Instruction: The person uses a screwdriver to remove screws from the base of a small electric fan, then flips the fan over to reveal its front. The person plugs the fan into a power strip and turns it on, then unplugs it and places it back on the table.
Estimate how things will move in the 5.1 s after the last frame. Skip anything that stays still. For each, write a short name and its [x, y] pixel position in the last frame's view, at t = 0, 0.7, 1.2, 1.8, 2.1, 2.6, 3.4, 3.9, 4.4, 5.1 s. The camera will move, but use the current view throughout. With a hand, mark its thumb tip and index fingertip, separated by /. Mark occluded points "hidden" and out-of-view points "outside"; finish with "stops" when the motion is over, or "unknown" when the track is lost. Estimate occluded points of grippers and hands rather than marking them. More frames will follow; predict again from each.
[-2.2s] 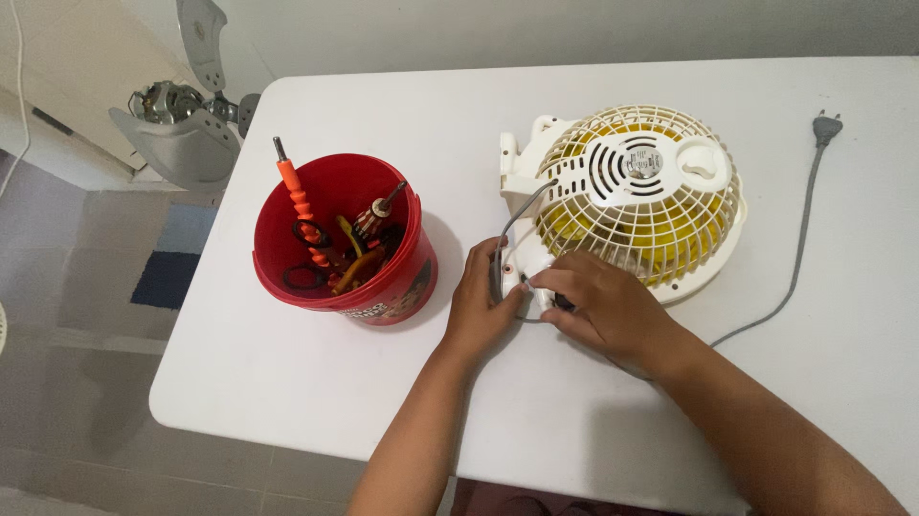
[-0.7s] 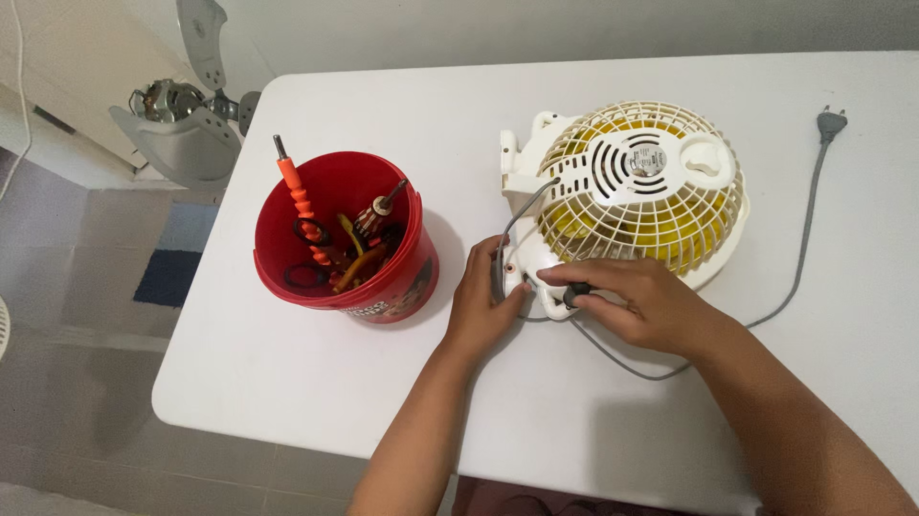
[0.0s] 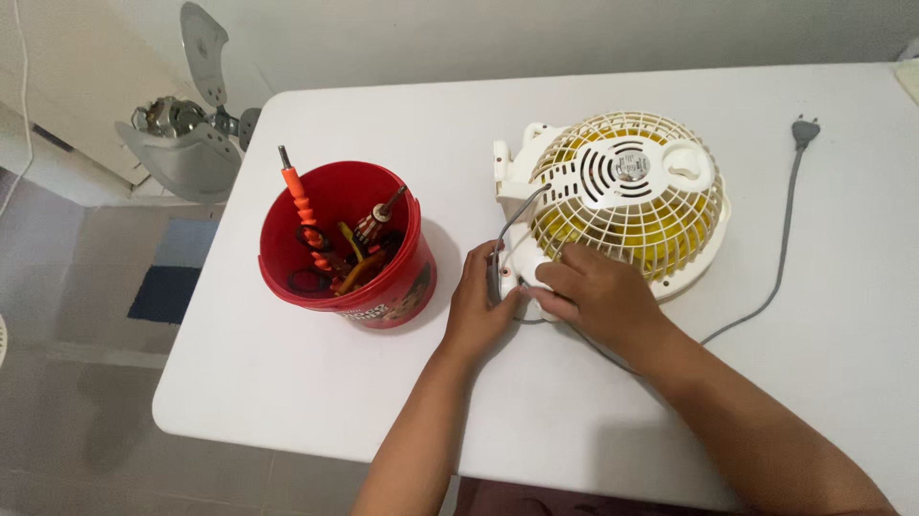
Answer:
yellow and white cartoon desk fan: [623, 206] [623, 206] [623, 206] [623, 206] [623, 206] [623, 206] [635, 214] [622, 211] [619, 214] [596, 205]
black and yellow screwdriver: [566, 292] [565, 288] [560, 271] [548, 260] [588, 255] [606, 295] outside outside outside outside
left hand: [522, 291]/[500, 241] [525, 290]/[498, 240] [523, 291]/[493, 243] [518, 291]/[488, 244] [516, 290]/[475, 241] [560, 327]/[544, 325] [575, 333]/[574, 317] [584, 330]/[584, 307] [579, 327]/[570, 296] [546, 323]/[489, 249]
right hand: [537, 300]/[546, 279] [546, 308]/[551, 282] [522, 283]/[559, 264] [512, 279]/[548, 261] [546, 264]/[581, 255] [603, 283]/[612, 290] outside outside [789, 256]/[791, 201] [681, 234]/[689, 199]

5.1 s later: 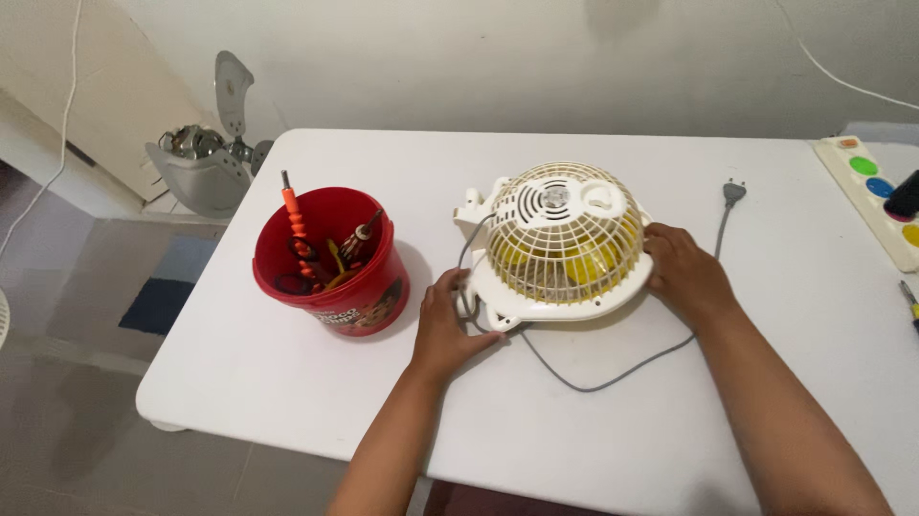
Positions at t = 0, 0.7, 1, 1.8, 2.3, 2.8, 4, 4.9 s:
yellow and white cartoon desk fan: [561, 244] [611, 258] [583, 232] [573, 226] stops
grey power cord with plug: [732, 192] [732, 192] [732, 192] [732, 192] [724, 211] [696, 256] [700, 289] outside
left hand: [505, 343]/[461, 270] [455, 289]/[443, 265] [455, 292]/[447, 271] [450, 305]/[459, 294] [462, 312]/[464, 299] [444, 168]/[456, 167] [688, 408]/[693, 385] [639, 384]/[644, 370]
right hand: [635, 279]/[644, 248] [690, 335]/[694, 281] [631, 293]/[623, 221] [661, 286]/[653, 265] [665, 368]/[656, 353] [749, 236]/[742, 225] [730, 298]/[730, 282] outside

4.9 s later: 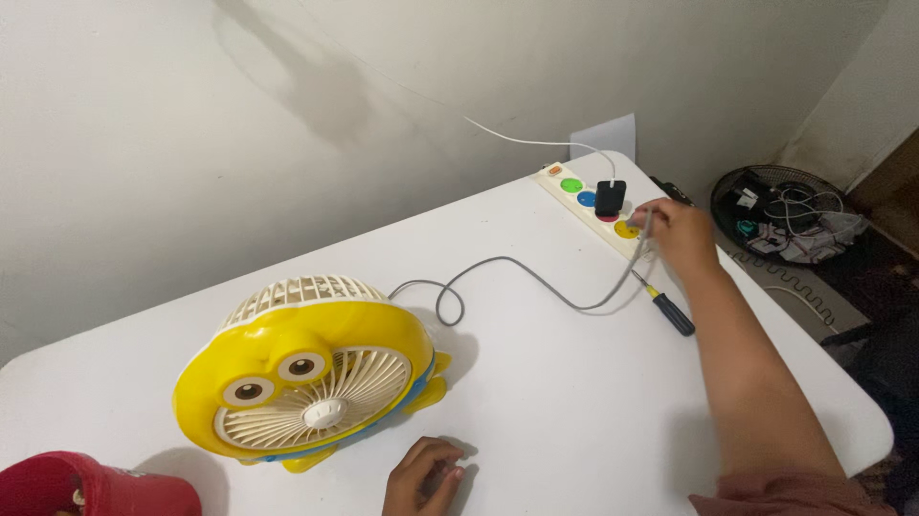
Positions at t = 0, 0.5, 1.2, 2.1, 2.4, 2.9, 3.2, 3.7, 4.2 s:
yellow and white cartoon desk fan: [307, 374] [307, 374] [307, 374] [323, 358] [322, 362] [327, 360] [320, 359] [319, 359] [312, 357]
grey power cord with plug: [639, 221] [630, 226] [607, 236] stops
left hand: [458, 474]/[458, 457] [457, 475]/[457, 458] [427, 483]/[425, 464] [258, 441]/[191, 438] [259, 440]/[196, 437] [262, 437]/[196, 434] [264, 436]/[199, 433] [273, 437]/[201, 437] [335, 480]/[252, 455]
right hand: [639, 215]/[639, 211] [628, 220]/[631, 220] [611, 206]/[613, 191] [273, 283]/[284, 284] [266, 289]/[276, 295] [258, 299]/[288, 298] [244, 257]/[254, 269] [374, 371]/[419, 312] [391, 497]/[400, 426]

